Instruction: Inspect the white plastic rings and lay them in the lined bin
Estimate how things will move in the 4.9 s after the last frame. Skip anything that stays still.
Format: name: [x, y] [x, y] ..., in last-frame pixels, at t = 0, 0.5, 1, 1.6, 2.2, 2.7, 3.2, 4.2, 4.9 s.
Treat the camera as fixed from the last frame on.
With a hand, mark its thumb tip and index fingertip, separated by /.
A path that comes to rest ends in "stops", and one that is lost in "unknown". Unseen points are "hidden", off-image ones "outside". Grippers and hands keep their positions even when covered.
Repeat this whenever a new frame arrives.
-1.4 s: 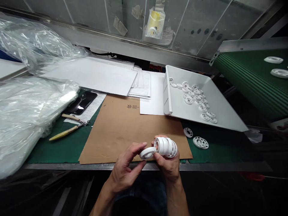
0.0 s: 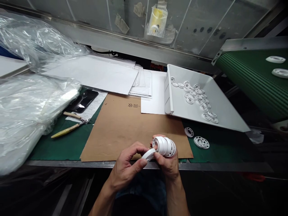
white plastic ring: [148, 155] [150, 152] [149, 154] [143, 148] [140, 144] [144, 150] stops
stack of white plastic rings: [164, 146] [164, 144] [161, 146] [157, 147] [158, 147] [164, 147] [162, 148] [160, 149] [166, 152]
left hand: [147, 161]/[151, 156] [146, 162]/[151, 143] [151, 167]/[149, 143] [144, 154]/[140, 142] [137, 142]/[143, 142] [145, 160]/[144, 146] [143, 161]/[142, 144] [141, 157]/[140, 144] [141, 159]/[141, 144]
right hand: [152, 154]/[155, 142] [155, 149]/[156, 143] [153, 152]/[152, 145] [149, 155]/[148, 147] [144, 153]/[148, 144] [150, 149]/[156, 139] [150, 155]/[153, 145] [148, 158]/[152, 143] [153, 162]/[156, 149]

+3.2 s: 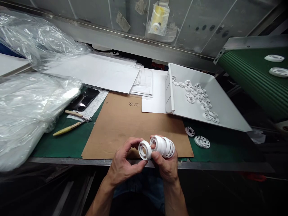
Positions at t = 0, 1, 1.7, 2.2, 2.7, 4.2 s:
white plastic ring: [145, 150] [144, 150] [144, 151] [145, 155] [143, 154] [138, 159]
stack of white plastic rings: [162, 146] [161, 148] [166, 150] [168, 163] [171, 170] [164, 163]
left hand: [143, 159]/[143, 142] [141, 155]/[140, 142] [142, 157]/[142, 142] [141, 161]/[146, 145] [139, 161]/[143, 143] [135, 164]/[139, 148]
right hand: [151, 154]/[154, 143] [149, 156]/[153, 142] [154, 160]/[157, 148] [157, 185]/[154, 170] [156, 193]/[154, 176] [147, 178]/[149, 166]

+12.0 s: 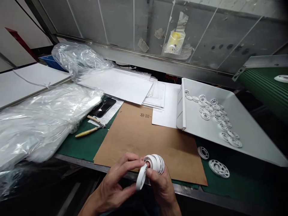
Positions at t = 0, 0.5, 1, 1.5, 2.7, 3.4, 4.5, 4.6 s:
white plastic ring: [142, 177] [141, 171] [143, 166] [143, 172] [206, 165] stops
stack of white plastic rings: [155, 164] [155, 164] [162, 172] [166, 162] [231, 175] [161, 172] [160, 168] [160, 168]
white plastic ring: hidden hidden hidden hidden hidden [148, 169] [147, 176] [147, 176]
left hand: [137, 181]/[145, 166] [138, 178]/[143, 161] [136, 171]/[143, 161] [136, 178]/[143, 164] [152, 173]/[154, 159] [144, 178]/[149, 161] [144, 182]/[150, 165] [144, 182]/[149, 164]
right hand: [148, 172]/[145, 161] [146, 170]/[145, 162] [141, 172]/[153, 158] [151, 155]/[157, 151] [210, 162]/[212, 161] [146, 180]/[147, 171] [152, 169]/[151, 165] [152, 169]/[151, 165]

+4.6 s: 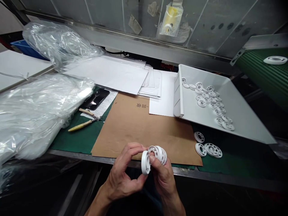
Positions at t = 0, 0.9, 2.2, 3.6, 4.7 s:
stack of white plastic rings: [158, 155] [157, 155] [162, 156] [165, 158] [163, 158]
white plastic ring: [145, 163] [142, 156] [143, 160] [146, 161] [144, 164]
left hand: [143, 169]/[147, 152] [144, 165]/[143, 149] [143, 172]/[146, 154] [144, 170]/[148, 151] [149, 173]/[142, 156]

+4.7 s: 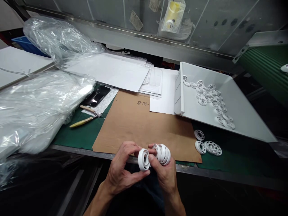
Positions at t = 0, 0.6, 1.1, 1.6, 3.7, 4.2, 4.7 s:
white plastic ring: [144, 160] [138, 157] [139, 159] [140, 154] outside hidden hidden
left hand: [148, 168]/[142, 151] [144, 170]/[136, 152] [144, 170]/[136, 153] [143, 160]/[137, 149] outside [77, 183]/[79, 170] [144, 170]/[142, 151]
right hand: [149, 155]/[147, 152] [147, 157]/[144, 155] [148, 162]/[146, 157] [148, 158]/[147, 159] unknown

